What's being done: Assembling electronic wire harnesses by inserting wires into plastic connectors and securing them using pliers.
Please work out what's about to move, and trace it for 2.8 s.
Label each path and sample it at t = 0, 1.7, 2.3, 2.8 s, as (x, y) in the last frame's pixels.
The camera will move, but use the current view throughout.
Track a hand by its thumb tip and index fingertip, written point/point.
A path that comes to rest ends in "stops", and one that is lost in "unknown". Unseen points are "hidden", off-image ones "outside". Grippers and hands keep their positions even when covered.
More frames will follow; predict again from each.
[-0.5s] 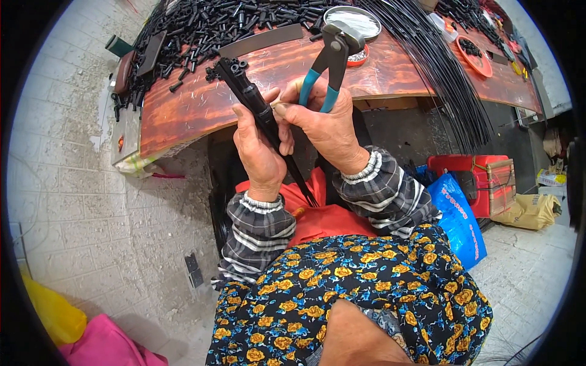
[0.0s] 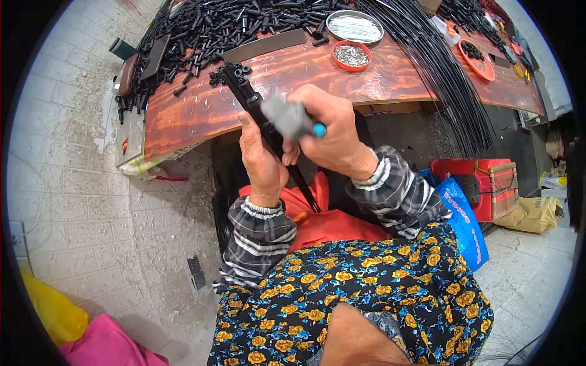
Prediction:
bundle of black rods with plastic connector: (263, 119) (252, 139) (250, 139) (247, 136)
teal-handled pliers: (295, 121) (297, 129) (300, 114) (294, 97)
left hand: (233, 116)/(280, 100) (221, 122)/(266, 110) (210, 124)/(276, 111) (198, 121)/(256, 96)
right hand: (285, 117)/(285, 107) (317, 134)/(324, 127) (327, 119)/(342, 105) (316, 103)/(324, 91)

